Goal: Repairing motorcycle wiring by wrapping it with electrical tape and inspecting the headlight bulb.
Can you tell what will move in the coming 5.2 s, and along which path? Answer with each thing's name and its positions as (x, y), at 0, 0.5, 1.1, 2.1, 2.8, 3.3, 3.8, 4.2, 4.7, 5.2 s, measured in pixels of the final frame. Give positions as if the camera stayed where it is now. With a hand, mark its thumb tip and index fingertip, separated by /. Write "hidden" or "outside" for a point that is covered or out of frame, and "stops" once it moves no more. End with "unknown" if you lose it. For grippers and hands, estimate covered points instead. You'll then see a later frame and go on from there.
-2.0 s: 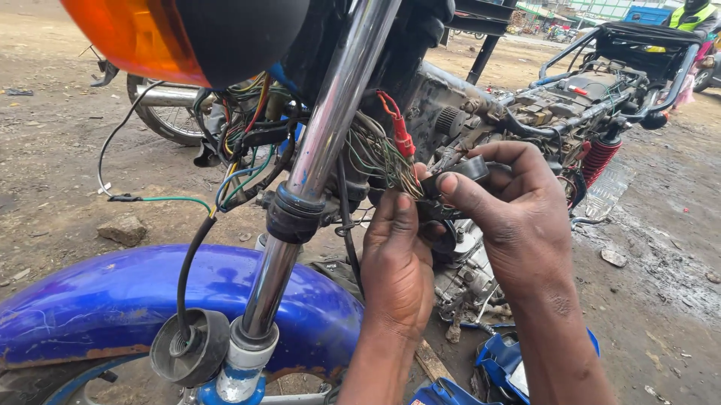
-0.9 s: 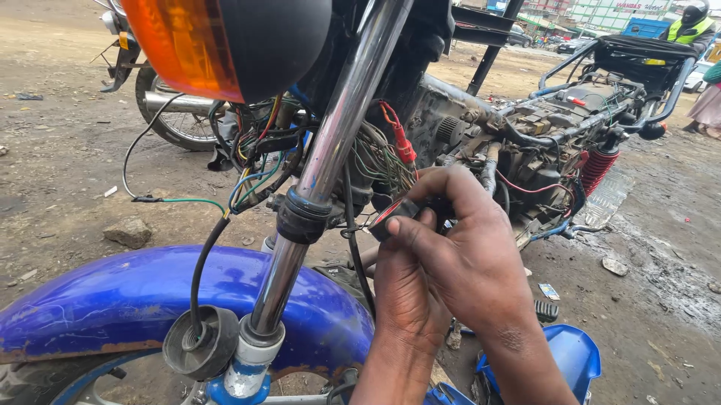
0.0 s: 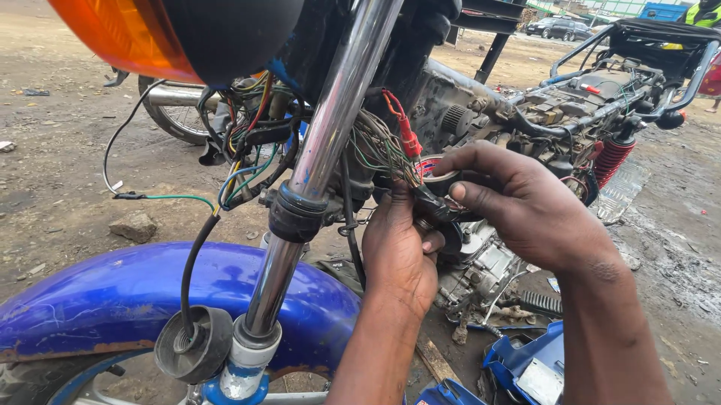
roll of black electrical tape: (435, 171) (442, 166) (437, 181) (391, 192) (432, 152) (432, 166) (434, 184) (421, 203) (374, 192) (389, 166)
wire harness with red connector: (409, 177) (411, 171) (402, 171) (405, 167) (405, 170) (398, 173) (395, 173) (396, 171) (399, 166) (414, 154)
left hand: (398, 176)/(414, 184) (427, 193)/(411, 167) (418, 199)/(395, 181) (443, 218)/(421, 188) (400, 177)/(410, 163) (406, 189)/(408, 171) (407, 198)/(402, 175) (423, 201)/(420, 178) (433, 205)/(402, 158) (379, 188)/(409, 158)
right hand: (449, 191)/(436, 176) (452, 159)/(451, 159) (444, 180)/(454, 186) (385, 196)/(413, 165) (425, 172)/(432, 160) (437, 167)/(443, 157) (442, 214)/(444, 194) (430, 229)/(420, 213) (388, 207)/(409, 160) (395, 171)/(415, 158)

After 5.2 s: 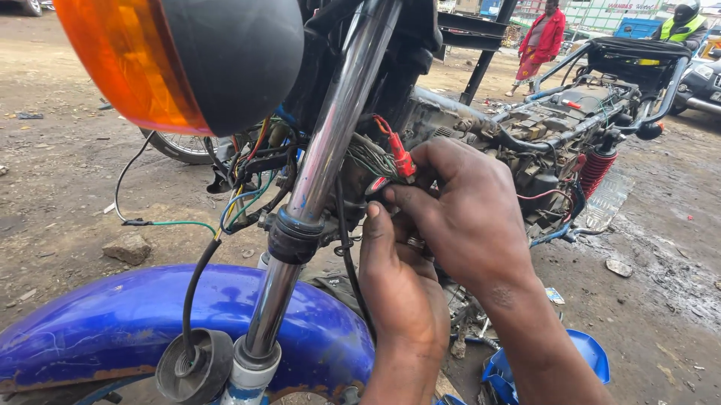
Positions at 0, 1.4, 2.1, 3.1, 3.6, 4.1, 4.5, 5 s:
roll of black electrical tape: (381, 189) hidden (424, 155) (431, 175) (445, 173) (432, 193) (369, 233) (396, 209)
wire harness with red connector: (404, 175) (406, 170) (399, 181) (380, 167) (383, 163) (388, 166) (379, 185) (383, 183)
left hand: (373, 209)/(400, 179) (386, 162)/(405, 158) (366, 175)/(396, 159) (390, 168)/(386, 157) (398, 160)/(388, 155) (383, 173)/(380, 156) (315, 210)/(363, 184) (370, 212)/(372, 175)
right hand: (387, 194)/(405, 181) (393, 180)/(405, 167) (423, 173)/(422, 150) (433, 175)/(445, 156) (452, 183)/(471, 153) (427, 235)/(460, 161) (380, 229)/(381, 201) (379, 233)/(387, 197)

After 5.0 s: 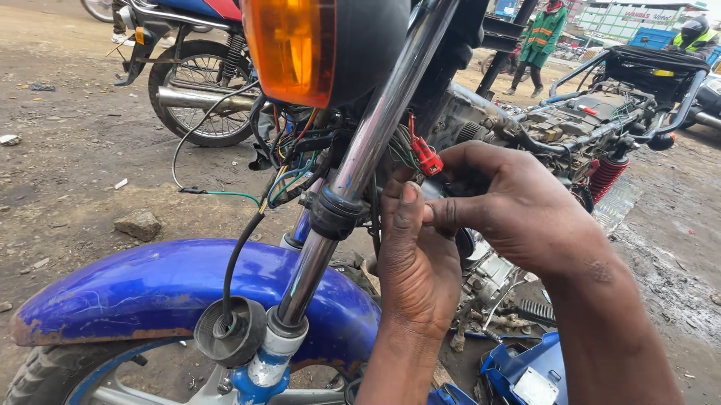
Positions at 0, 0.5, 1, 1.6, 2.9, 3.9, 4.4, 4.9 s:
roll of black electrical tape: (433, 194) (426, 190) (415, 180) (458, 158) (464, 167) (431, 186) (396, 218) (404, 197)
left hand: (412, 194)/(411, 161) (406, 198)/(405, 172) (398, 184)/(403, 166) (408, 166)/(443, 151) (419, 173)/(413, 144) (413, 188)/(414, 168) (417, 208)/(440, 182) (415, 228)/(428, 199)
right hand: (417, 214)/(423, 182) (434, 173)/(436, 173) (437, 169)/(445, 176) (444, 181)/(448, 140) (468, 169)/(474, 157) (435, 193)/(458, 165) (406, 214)/(409, 190) (406, 212)/(434, 179)

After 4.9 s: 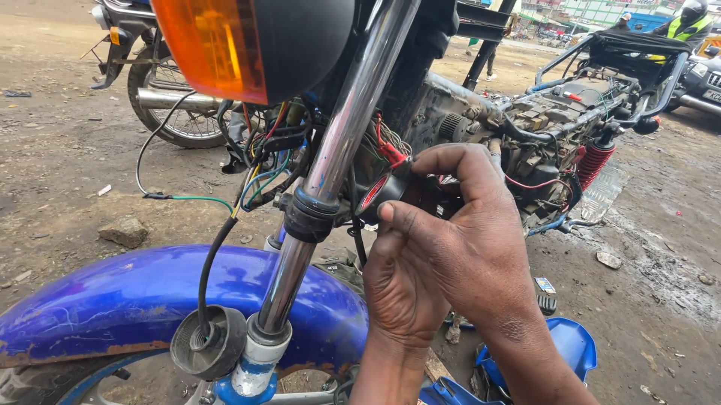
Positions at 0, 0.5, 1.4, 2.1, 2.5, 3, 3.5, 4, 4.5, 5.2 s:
roll of black electrical tape: (383, 192) (380, 178) (417, 149) (427, 156) (364, 177) (365, 189) (394, 168) (420, 149) (428, 123) (397, 125)
wire harness with red connector: (397, 158) (396, 159) (397, 166) (394, 174) (395, 167) (396, 158) (397, 148) (398, 172) (394, 162) hidden
left hand: (398, 223)/(411, 193) (382, 189)/(412, 169) (389, 175)/(397, 164) (396, 182)/(391, 155) (396, 174)/(396, 166) (422, 185)/(424, 157) (359, 187)/(404, 183) (397, 168)/(418, 172) (381, 165)/(392, 147) (392, 160)/(393, 155)
right hand: (386, 208)/(414, 171) (415, 181)/(423, 156) (422, 156)/(424, 153) (426, 134)/(429, 146) (378, 164)/(406, 123) (364, 175)/(381, 150) (380, 175)/(410, 141) (431, 156)/(407, 138) (418, 131)/(431, 116) (383, 134)/(419, 112)

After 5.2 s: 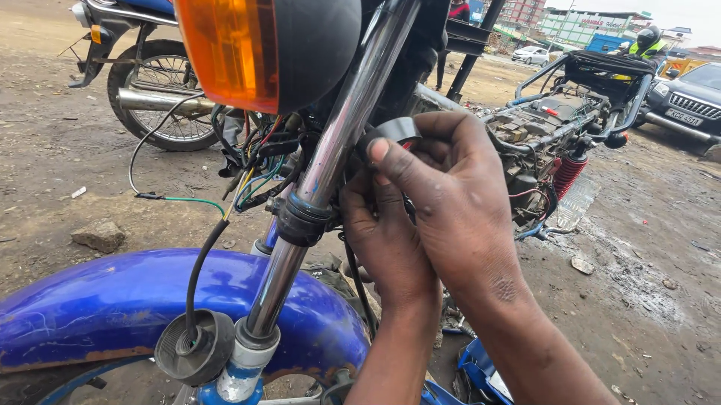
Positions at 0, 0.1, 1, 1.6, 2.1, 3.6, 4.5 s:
roll of black electrical tape: (391, 137) (378, 147) (353, 192) (387, 167) (416, 145) (355, 179) (369, 182)
left hand: (384, 171)/(384, 165) (360, 176)/(379, 138) (415, 192)/(397, 174) (368, 187)/(379, 165) (403, 168)/(401, 152) (378, 200)/(389, 176) (416, 174)/(449, 180)
right hand: (378, 146)/(412, 126) (357, 173)/(389, 130) (361, 179)/(393, 140) (380, 173)/(406, 149) (415, 173)/(399, 150) (362, 188)/(360, 151) (367, 161)/(393, 147)

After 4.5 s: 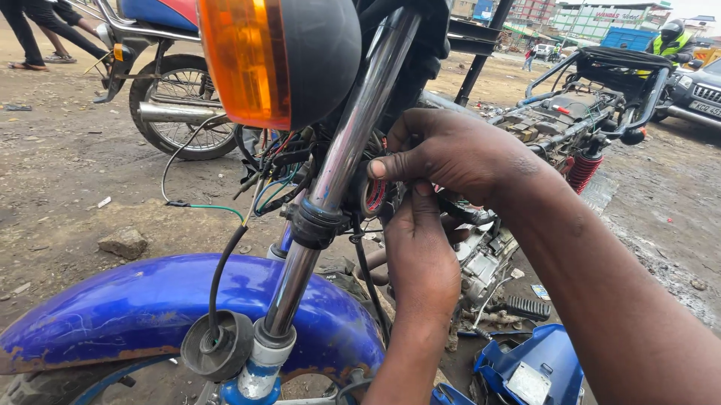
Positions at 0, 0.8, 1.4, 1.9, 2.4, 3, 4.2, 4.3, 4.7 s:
roll of black electrical tape: (373, 194) (380, 173) (416, 153) (403, 152) (400, 133) (367, 174) (376, 182) (376, 185) (380, 171)
wire harness with red connector: hidden (395, 153) (390, 169) (387, 176) (399, 178) hidden hidden hidden hidden
left hand: (418, 184)/(451, 189) (360, 175)/(401, 173) (399, 150)/(423, 141) (363, 165)/(396, 160) (375, 160)/(392, 151) (380, 176)/(398, 156) (357, 192)/(400, 160) (338, 190)/(413, 156) (357, 184)/(396, 184)
right hand: (370, 174)/(395, 159) (392, 176)/(396, 151) (411, 174)/(401, 150) (409, 149)/(414, 147) (401, 120)/(413, 114) (356, 206)/(374, 141) (392, 171)/(365, 160) (395, 168)/(371, 158) (396, 166)/(404, 128)

